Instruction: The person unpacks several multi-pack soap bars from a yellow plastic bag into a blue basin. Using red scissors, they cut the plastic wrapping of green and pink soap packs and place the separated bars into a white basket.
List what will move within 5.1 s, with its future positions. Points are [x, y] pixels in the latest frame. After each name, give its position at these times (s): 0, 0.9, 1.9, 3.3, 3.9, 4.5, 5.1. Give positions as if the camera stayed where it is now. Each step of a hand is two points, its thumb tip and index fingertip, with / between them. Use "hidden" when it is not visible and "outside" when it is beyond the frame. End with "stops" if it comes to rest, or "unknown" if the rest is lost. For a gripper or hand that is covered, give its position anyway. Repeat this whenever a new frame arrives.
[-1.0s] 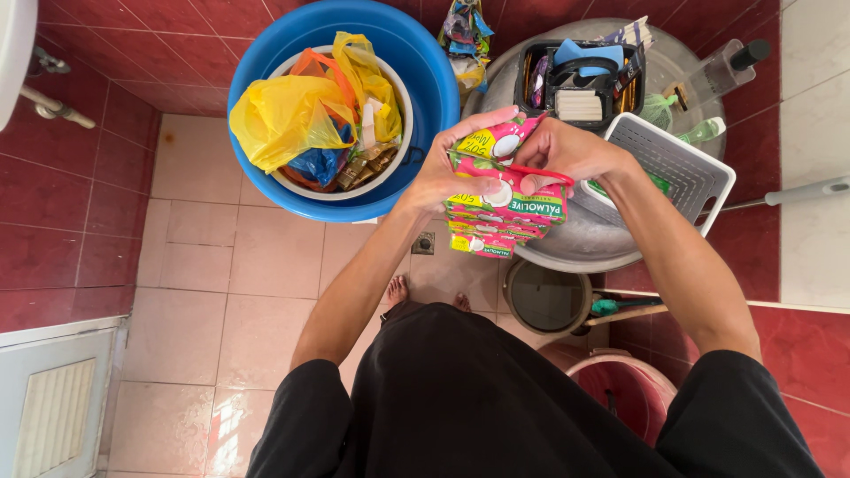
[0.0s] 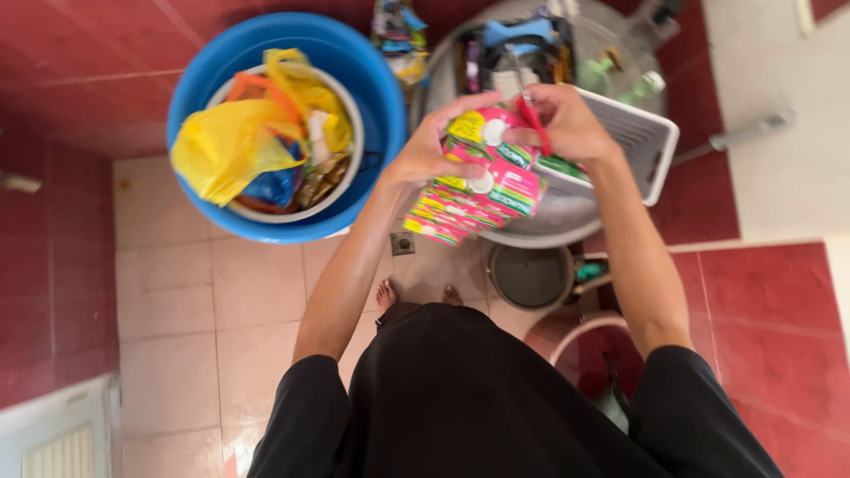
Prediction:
strip of pink Palmolive sachets: [481, 175] [486, 149] [412, 141] [420, 148] [426, 151] [437, 159] [444, 160]
red-handled scissors: [530, 114] [568, 118] [539, 144] [521, 139] [511, 136] [501, 137] [491, 138]
left hand: [486, 176]/[495, 91] [480, 104]/[461, 67] [414, 146]/[405, 78] [421, 153]/[411, 85] [427, 156]/[418, 88] [444, 163]/[434, 96] [453, 166]/[440, 100]
right hand: [512, 135]/[514, 107] [525, 138]/[551, 125] [542, 171]/[523, 156] [517, 162]/[516, 157] [512, 161]/[510, 156] [499, 159]/[493, 153] [488, 160]/[485, 154]

